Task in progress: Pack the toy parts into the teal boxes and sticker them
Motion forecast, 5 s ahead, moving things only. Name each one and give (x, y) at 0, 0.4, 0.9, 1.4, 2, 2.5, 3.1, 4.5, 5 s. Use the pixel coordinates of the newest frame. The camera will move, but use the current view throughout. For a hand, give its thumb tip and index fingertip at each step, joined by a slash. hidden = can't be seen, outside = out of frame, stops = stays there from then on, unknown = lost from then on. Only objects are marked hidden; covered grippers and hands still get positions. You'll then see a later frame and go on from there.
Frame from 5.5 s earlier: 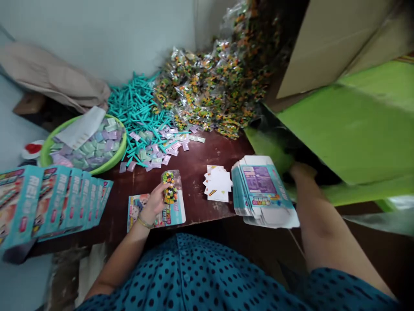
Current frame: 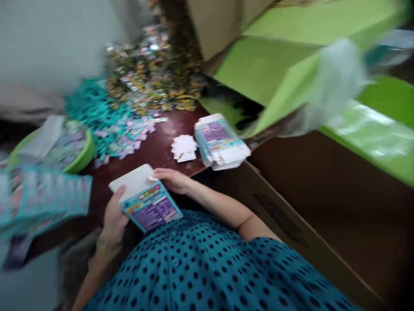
teal toy box: (148, 203) (133, 211) (124, 194) (109, 185) outside outside stops
teal toy box: (220, 138) (220, 138) (220, 138) (220, 138) (220, 138) (213, 139) (154, 179) (148, 193) (151, 196)
left hand: (127, 187)/(132, 179) (128, 190)/(135, 185) (125, 184)/(134, 181) (88, 193)/(98, 179) outside (88, 180)/(86, 173) (143, 178)/(146, 171) (129, 180)/(136, 176) (132, 191)/(138, 190)
right hand: (153, 177)/(150, 177) (143, 178)/(138, 178) (146, 180)/(143, 180) (143, 179)/(143, 175) (163, 161)/(160, 152) (203, 155)/(203, 149) (150, 173)/(159, 153) (145, 177)/(140, 177) (157, 181)/(154, 181)

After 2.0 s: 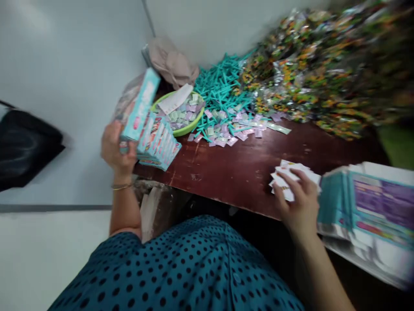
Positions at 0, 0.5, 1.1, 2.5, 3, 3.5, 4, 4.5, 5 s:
teal toy box: (138, 106) (160, 121) stops
teal toy box: (382, 207) (386, 208) (240, 190) (224, 197) (224, 201) (220, 161) (213, 164) (211, 172) (216, 166)
white picture card: (299, 179) (299, 179) (299, 179) (299, 179) (299, 179) (299, 179) (297, 175) (314, 174) hidden
left hand: (135, 141)/(119, 129) (199, 157)/(199, 148) (239, 187)/(237, 175) (216, 173)/(223, 173) (213, 185)/(216, 186) (187, 152)/(190, 145) (233, 183)/(234, 173) (226, 202)/(233, 194) (205, 162)/(210, 163)
right hand: (274, 186)/(276, 171) (343, 219)/(346, 209) (244, 183)/(265, 168) (233, 181)/(227, 177) (242, 194)/(236, 189) (216, 180)/(213, 165) (286, 184)/(281, 175) (317, 176)/(310, 175) (217, 182)/(211, 177)

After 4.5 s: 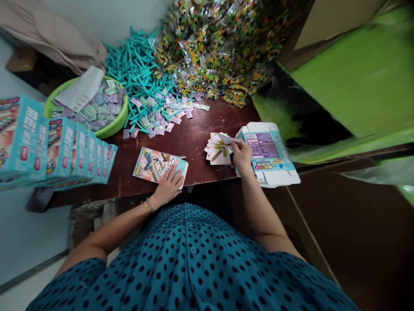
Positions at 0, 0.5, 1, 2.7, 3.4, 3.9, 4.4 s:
teal toy box: (160, 167) (158, 161) (124, 172) (156, 151) stops
clear bag of colorful toy parts: hidden hidden hidden (199, 136) (171, 137) (152, 138) (167, 135)
left hand: (182, 188)/(185, 178) (142, 163)/(151, 161) (100, 176)/(116, 172) (199, 130)/(202, 130) (172, 128)/(175, 129) (153, 132)/(153, 134) (166, 129)/(168, 131)
right hand: (231, 141)/(228, 142) (163, 178)/(155, 175) (168, 155)/(170, 143) (292, 103)/(298, 108) (167, 129)/(175, 122) (169, 117)/(168, 118) (169, 133)/(168, 131)

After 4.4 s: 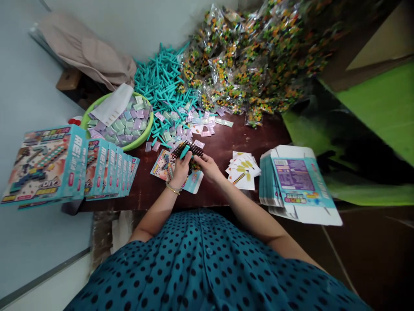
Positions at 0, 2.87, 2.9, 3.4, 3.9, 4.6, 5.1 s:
teal toy box: (176, 171) hidden hidden (225, 184) (204, 179) hidden hidden
teal toy box: (301, 181) (301, 181) (301, 181) (301, 181) (301, 181) (297, 182) (235, 167)

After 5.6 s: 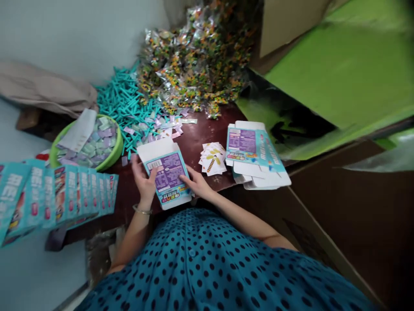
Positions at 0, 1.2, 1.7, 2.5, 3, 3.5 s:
teal toy box: (166, 174) (187, 191) (192, 196) (151, 168) (152, 176) (123, 173)
right hand: (180, 172)/(178, 163) (167, 173)/(166, 176) (175, 177)/(172, 177) (163, 188)/(154, 177) (173, 153)/(172, 146) (165, 171)/(159, 158)

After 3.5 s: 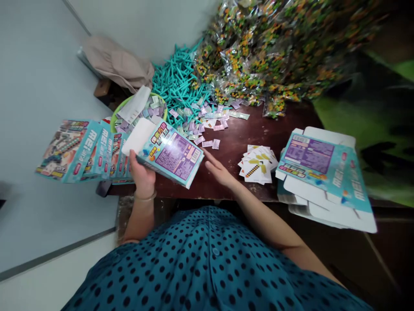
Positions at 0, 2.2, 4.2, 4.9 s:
teal toy box: (168, 152) (299, 179) (172, 149) (180, 156)
small purple packet: (216, 144) (216, 144) (216, 144) (211, 158)
right hand: (205, 161)/(200, 146) (344, 177)/(314, 155) (199, 167)/(202, 153) (204, 177)/(207, 161)

